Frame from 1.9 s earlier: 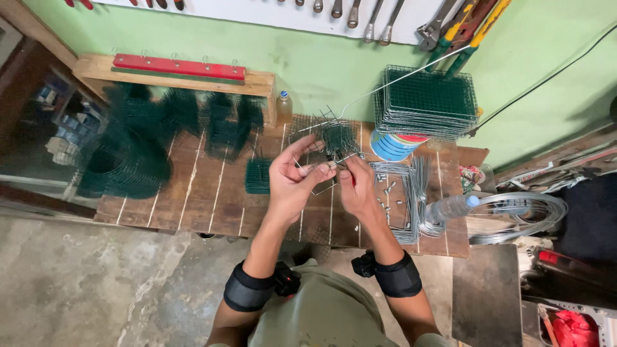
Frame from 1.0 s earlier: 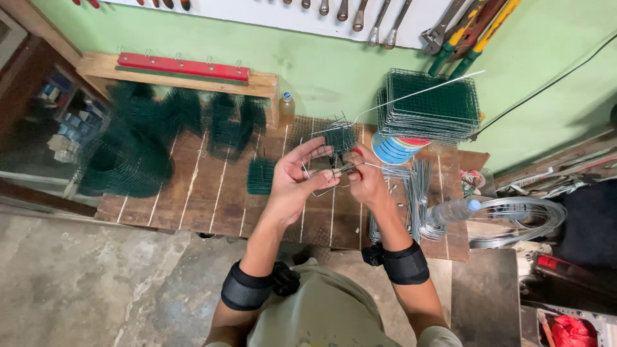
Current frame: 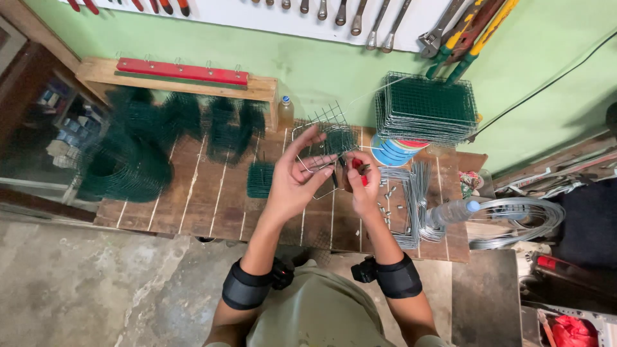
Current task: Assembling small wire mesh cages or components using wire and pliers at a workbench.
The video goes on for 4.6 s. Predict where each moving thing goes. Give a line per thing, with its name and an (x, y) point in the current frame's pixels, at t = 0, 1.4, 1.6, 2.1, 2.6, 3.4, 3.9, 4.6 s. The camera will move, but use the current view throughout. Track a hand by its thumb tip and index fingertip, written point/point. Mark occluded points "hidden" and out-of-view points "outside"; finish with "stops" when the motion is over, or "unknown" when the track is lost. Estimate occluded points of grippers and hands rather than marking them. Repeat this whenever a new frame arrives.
left hand: (328, 171)/(313, 127) (319, 171)/(316, 151) (319, 171)/(318, 153) (317, 172)/(318, 164) (317, 176)/(316, 169) (312, 173)/(302, 159) (312, 173)/(300, 164) (313, 165)/(304, 133)
right hand: (350, 171)/(350, 156) (349, 158)/(351, 165) (350, 159)/(356, 167) (349, 165)/(355, 172) (351, 166)/(356, 170) (349, 164)/(348, 167) stops

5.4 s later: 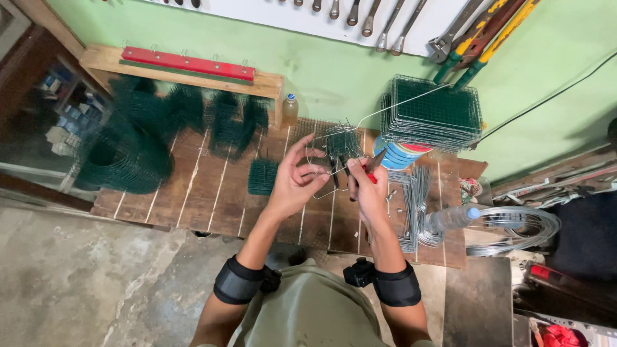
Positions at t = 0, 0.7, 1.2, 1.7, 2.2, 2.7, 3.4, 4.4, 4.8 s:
wire mesh piece with bent wire frame: (334, 152) (332, 151) (333, 150) (332, 144) (332, 145) (326, 147) (301, 132) (253, 122) (255, 124)
red and black handled pliers: (369, 173) (369, 170) (369, 169) (350, 179) (344, 178) (344, 176) (311, 169) (267, 171) (264, 172)
left hand: (325, 178)/(311, 135) (322, 171)/(304, 126) (324, 172)/(324, 149) (322, 165)/(317, 139) (322, 163)/(317, 139) (315, 171)/(314, 141) (288, 155)/(281, 129) (247, 150)/(232, 126) (251, 158)/(238, 130)
right hand: (353, 162)/(357, 168) (353, 160)/(358, 168) (352, 158)/(356, 164) (341, 176)/(347, 184) (334, 171)/(343, 181) (323, 177)/(341, 174) (301, 164)/(307, 167) (268, 164)/(268, 171) (266, 163)/(257, 173)

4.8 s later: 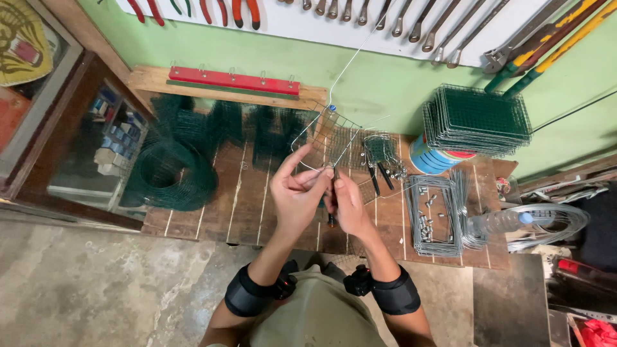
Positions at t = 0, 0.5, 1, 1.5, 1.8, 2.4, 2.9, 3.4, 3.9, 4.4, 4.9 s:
wire mesh piece with bent wire frame: (327, 141) (332, 147) (346, 154) (342, 152) (338, 149) (340, 158) (342, 175) (345, 175) (335, 165) (325, 152) (324, 152)
red and black handled pliers: (335, 187) (337, 191) (341, 192) (336, 190) (336, 189) (369, 181) (367, 177) (377, 166) (377, 170) (361, 188) (357, 189)
left hand: (325, 175)/(309, 147) (329, 179)/(315, 147) (327, 181)/(326, 151) (323, 179)/(320, 149) (326, 181)/(316, 146) (331, 190)/(324, 164) (319, 179)/(327, 166) (328, 179)/(328, 170) (320, 162)/(314, 161) (319, 162)/(313, 159) (315, 161)/(316, 164)
right hand: (341, 179)/(325, 187) (343, 184)/(333, 196) (352, 181)/(332, 179) (344, 182)/(328, 183) (345, 183)/(333, 171) (355, 171)/(353, 174) (356, 179)/(354, 180) (363, 164)/(367, 164) (358, 165)/(355, 158) (345, 170)/(347, 163) (339, 174)/(342, 166)

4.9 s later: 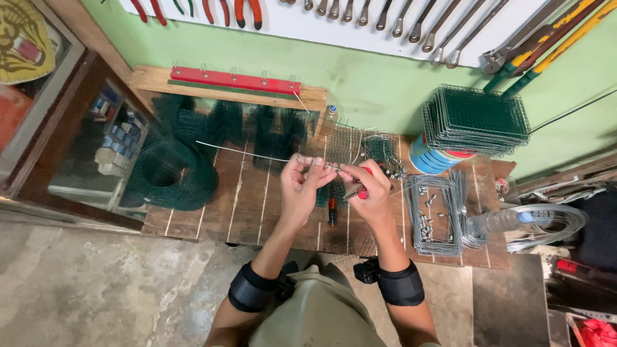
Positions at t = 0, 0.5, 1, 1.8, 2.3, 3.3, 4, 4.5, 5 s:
wire mesh piece with bent wire frame: (328, 151) (327, 151) (326, 151) (333, 150) (331, 150) (332, 150) (324, 151) (340, 154) (332, 150)
left hand: (318, 161)/(319, 164) (317, 159)/(320, 162) (326, 167)/(323, 165) (327, 167)/(329, 161) (327, 166)/(328, 161) (328, 167)/(327, 161) (327, 168)/(320, 153) (343, 174)/(337, 160) (334, 171)/(332, 158)
right hand: (343, 174)/(345, 165) (343, 178)/(342, 166) (342, 173)/(343, 167) (346, 171)/(347, 164) (344, 171)/(345, 165) (339, 174)/(343, 168) (339, 175)/(339, 169) (353, 179)/(351, 183) (348, 175)/(347, 174)

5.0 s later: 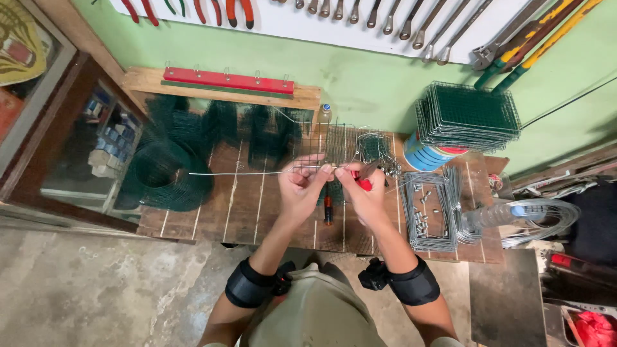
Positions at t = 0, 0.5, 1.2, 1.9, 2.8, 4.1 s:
wire mesh piece with bent wire frame: (325, 148) (320, 148) (303, 148) (311, 148) (316, 157) (327, 159)
red and black handled pliers: (363, 181) (357, 174) (335, 183) (332, 180) (354, 176) (361, 172)
left hand: (327, 169)/(325, 156) (327, 169)/(325, 158) (319, 159)/(315, 157) (323, 161)/(316, 159) (326, 175)/(322, 173) (332, 179)/(328, 182)
right hand: (341, 172)/(340, 171) (342, 169)/(341, 167) (341, 177)/(339, 169) (335, 168)/(333, 176) (338, 175)/(350, 169) (341, 185)/(360, 162)

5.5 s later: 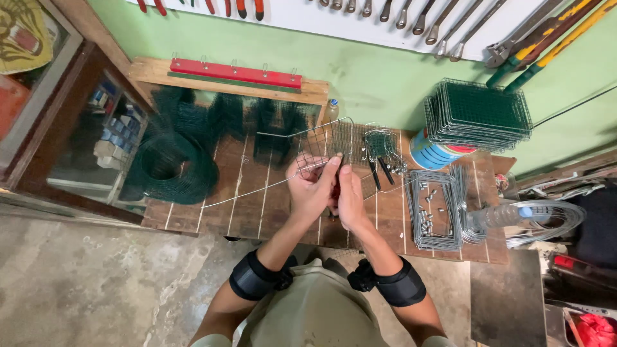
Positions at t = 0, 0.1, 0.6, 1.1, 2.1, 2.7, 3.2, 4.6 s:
wire mesh piece with bent wire frame: (322, 147) (322, 146) (321, 145) (325, 147) (364, 156) (371, 150) (370, 130) (383, 149)
red and black handled pliers: (338, 183) (338, 184) (337, 183) (367, 174) (412, 156) (397, 162) (408, 162) (417, 182)
left hand: (335, 159)/(329, 165) (334, 160)/(328, 166) (330, 159)/(325, 161) (337, 165)/(329, 163) (347, 159)/(347, 146) (362, 157)/(365, 153) (375, 150)/(359, 131) (400, 167)/(393, 153)
right hand: (350, 165)/(329, 182) (349, 167)/(328, 183) (351, 167)/(329, 168) (359, 161)/(352, 160) (395, 150)/(395, 138) (385, 149)/(377, 149) (401, 153)/(395, 147) (413, 170)/(400, 168)

